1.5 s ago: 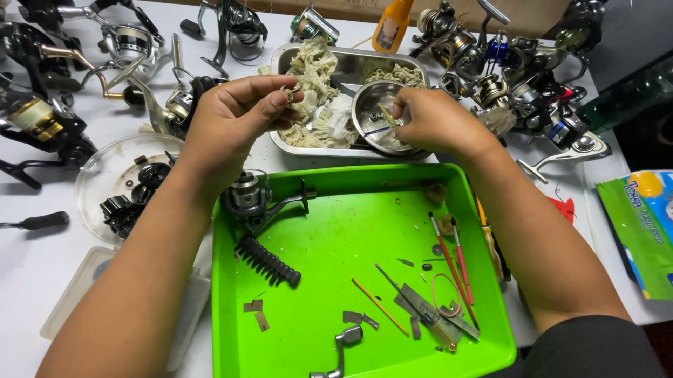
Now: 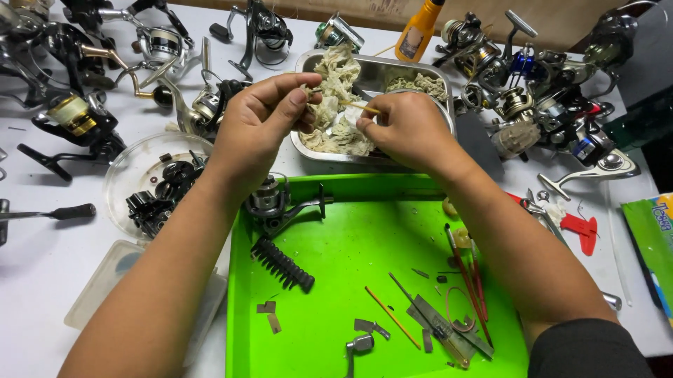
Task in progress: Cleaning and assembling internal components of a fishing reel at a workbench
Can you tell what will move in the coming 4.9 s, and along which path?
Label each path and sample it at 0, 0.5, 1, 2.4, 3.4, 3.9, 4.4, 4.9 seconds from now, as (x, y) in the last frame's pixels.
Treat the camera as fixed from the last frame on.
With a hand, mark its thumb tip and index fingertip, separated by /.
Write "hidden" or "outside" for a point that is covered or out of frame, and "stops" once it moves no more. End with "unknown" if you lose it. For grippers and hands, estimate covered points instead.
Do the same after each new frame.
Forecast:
small brass pinion gear: (309, 93) (353, 138) (338, 125) (343, 126) (347, 133) (346, 130) stops
thin wooden stick: (365, 108) (398, 77) (372, 106) hidden hidden hidden hidden hidden
white tissue piece: (345, 122) (371, 141) (363, 130) (366, 111) (362, 116) (358, 118) (358, 119) (358, 125)
left hand: (303, 93)/(316, 78) (346, 136)/(359, 124) (337, 131)/(350, 120) (338, 131)/(343, 113) (346, 135)/(349, 128) (344, 133)/(349, 123) (339, 126)/(345, 116) (341, 123)/(347, 115)
right hand: (361, 124)/(364, 123) (363, 112)/(359, 113) (382, 114)/(367, 102) (371, 128)/(363, 123) (370, 131)/(358, 135) (370, 130)/(358, 134) (370, 129)/(360, 130) (365, 134)/(357, 133)

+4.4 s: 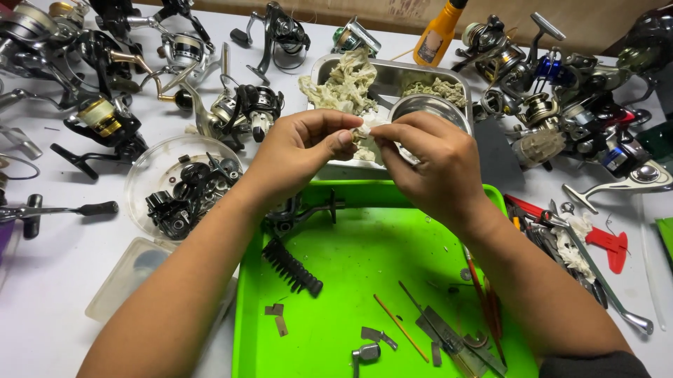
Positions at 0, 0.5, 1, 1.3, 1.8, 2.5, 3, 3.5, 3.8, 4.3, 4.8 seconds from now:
small brass pinion gear: (356, 135) (356, 135) (360, 139) (354, 134) (347, 125) (355, 133) (358, 131) (350, 121) (356, 131) (357, 137) (360, 137)
white tissue piece: (370, 127) (370, 133) (371, 148) (366, 147) (366, 143) (368, 144) (365, 144) (370, 136) (375, 145) (371, 152) (367, 155)
left hand: (351, 133)/(358, 122) (354, 130)/(360, 122) (362, 149)/(363, 124) (356, 140)/(360, 123) (349, 132)/(352, 116) (354, 137)/(357, 119) (356, 138)/(356, 117) (343, 118)/(356, 106) (348, 125)/(363, 115) (348, 127)/(362, 117) (352, 132)/(360, 126)

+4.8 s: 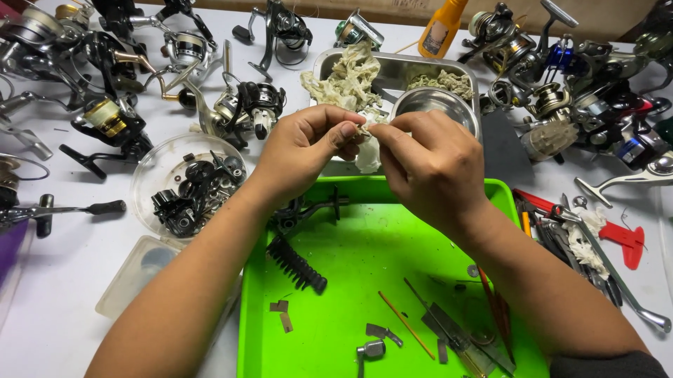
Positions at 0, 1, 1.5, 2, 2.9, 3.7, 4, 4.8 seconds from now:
small brass pinion gear: (361, 132) (362, 130) (361, 130) (358, 127) (350, 118) (357, 131) (354, 135) (352, 136)
white tissue piece: (368, 150) (372, 147) (375, 148) (375, 140) (369, 144) (365, 157) (365, 163) (366, 164)
left hand: (353, 127)/(361, 121) (356, 130)/(362, 119) (352, 126)/(366, 121) (349, 125)/(363, 119) (346, 129)/(351, 95) (349, 133)/(356, 116) (345, 136)/(357, 118) (342, 138)/(355, 124)
right hand: (387, 132)/(373, 134) (394, 129)/(380, 132) (391, 127)/(377, 131) (393, 123)/(379, 128) (392, 126)/(387, 124) (380, 136)/(372, 132) (375, 141)/(369, 137) (375, 148)/(372, 139)

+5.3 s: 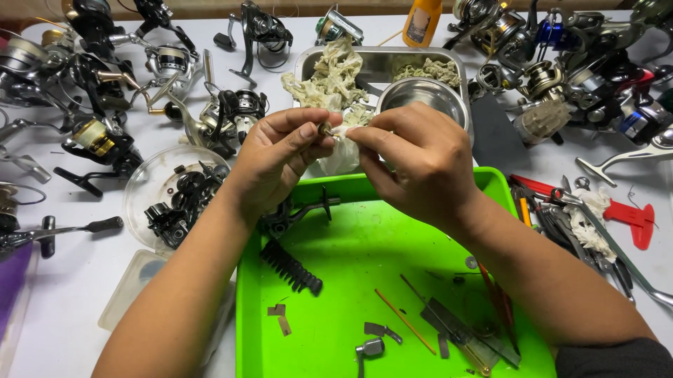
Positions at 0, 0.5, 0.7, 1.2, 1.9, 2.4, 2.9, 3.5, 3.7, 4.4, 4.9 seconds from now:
small brass pinion gear: (325, 129) (330, 129) (333, 129) (333, 129) (307, 102) (316, 112) (324, 119) (325, 121) (325, 119) (332, 118) (337, 123)
thin wooden stick: hidden hidden hidden hidden hidden hidden hidden hidden hidden (451, 133) (390, 166)
white tissue piece: (338, 153) (334, 152) (332, 152) (334, 153) (318, 151) (309, 151) (304, 147) (308, 158) (318, 136) stops
left hand: (312, 131)/(326, 116) (319, 134)/(330, 115) (324, 133)/(332, 116) (326, 133)/(332, 115) (297, 110)/(304, 86) (303, 115)/(314, 95) (312, 123)/(320, 90) (318, 125)/(322, 93) (318, 123)/(324, 96) (326, 127)/(330, 103) (333, 134)/(336, 108)
right hand: (357, 135)/(354, 134) (358, 131)/(352, 128) (356, 132)/(348, 127) (359, 130)/(353, 129) (364, 129)/(355, 125) (363, 126)/(354, 126) (359, 124)/(354, 125) (358, 120)/(355, 119) (378, 110)/(358, 87) (383, 123)/(373, 110) (344, 144)/(346, 148)

